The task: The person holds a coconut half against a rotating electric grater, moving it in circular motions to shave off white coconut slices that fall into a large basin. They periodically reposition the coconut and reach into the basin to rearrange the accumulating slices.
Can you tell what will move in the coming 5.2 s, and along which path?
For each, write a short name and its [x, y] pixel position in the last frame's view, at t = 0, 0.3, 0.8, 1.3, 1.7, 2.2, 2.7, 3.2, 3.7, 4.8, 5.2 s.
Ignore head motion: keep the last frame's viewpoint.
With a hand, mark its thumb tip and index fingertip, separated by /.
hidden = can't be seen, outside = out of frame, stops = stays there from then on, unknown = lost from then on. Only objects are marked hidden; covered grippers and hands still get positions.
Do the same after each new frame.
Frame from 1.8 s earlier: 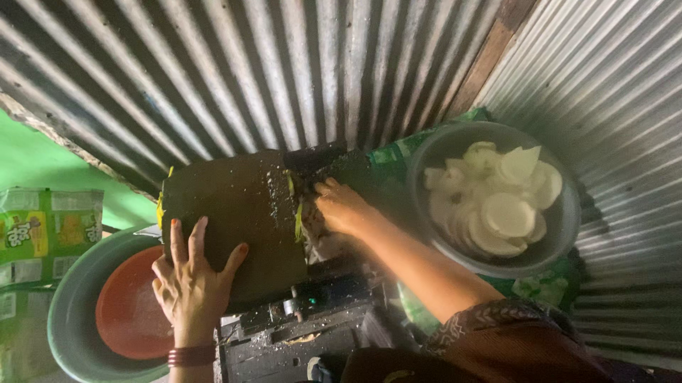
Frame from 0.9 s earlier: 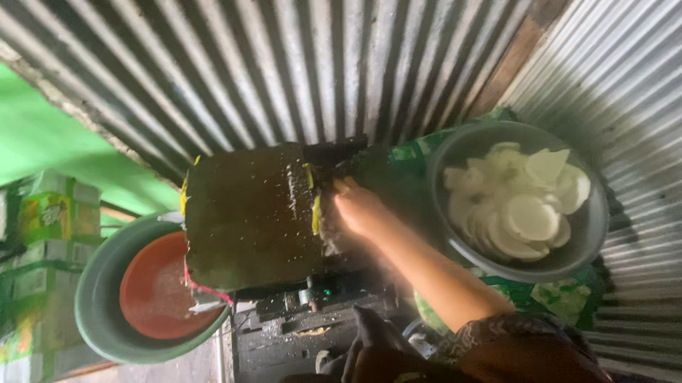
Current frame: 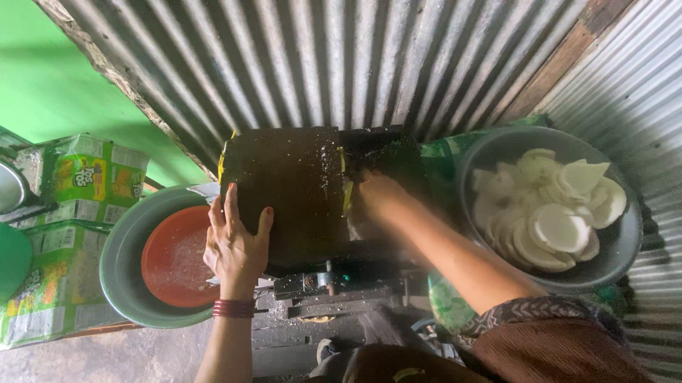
right hand: [372, 200]/[366, 189] [372, 198]/[364, 182] [361, 206]/[364, 202] [369, 191]/[368, 183] [368, 199]/[363, 190] [368, 201]/[362, 194] [368, 201]/[366, 203] [358, 209]/[359, 213] [444, 177]/[441, 167] [390, 184]/[377, 169] [382, 185]/[384, 184]

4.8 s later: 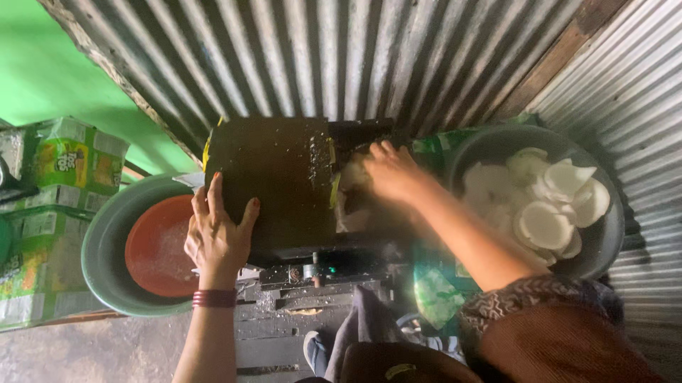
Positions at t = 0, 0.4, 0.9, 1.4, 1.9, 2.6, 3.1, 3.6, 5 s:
stack of white slices: [356, 173] [353, 181] [353, 188] [355, 190] [357, 189] [359, 191] [354, 194] [354, 196] hidden
right hand: [380, 179]/[368, 165] [373, 180]/[374, 179] [367, 185]/[365, 182] [373, 185]/[373, 180] [371, 181]/[369, 176] [382, 188]/[377, 183] [359, 199]/[360, 189] [368, 191]/[368, 191] [480, 178]/[480, 168]

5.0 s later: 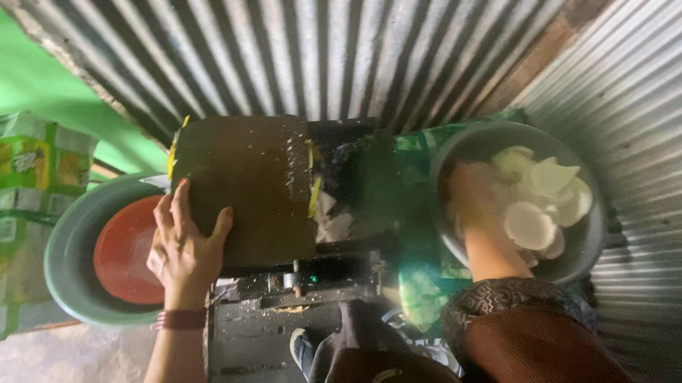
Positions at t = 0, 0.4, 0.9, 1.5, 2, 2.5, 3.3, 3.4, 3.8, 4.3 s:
stack of white slices: hidden [423, 155] [342, 172] [351, 190] [343, 198] [341, 200] [338, 192] [336, 191] [331, 192] [325, 194]
right hand: [467, 174]/[466, 164] [449, 155]/[431, 131] [361, 171]/[356, 164] [373, 184]/[371, 182] [365, 198]/[368, 192] [361, 205]/[362, 198] [355, 201]/[356, 194] [349, 208]/[354, 199] [346, 204]/[350, 198] [346, 197]/[344, 190]

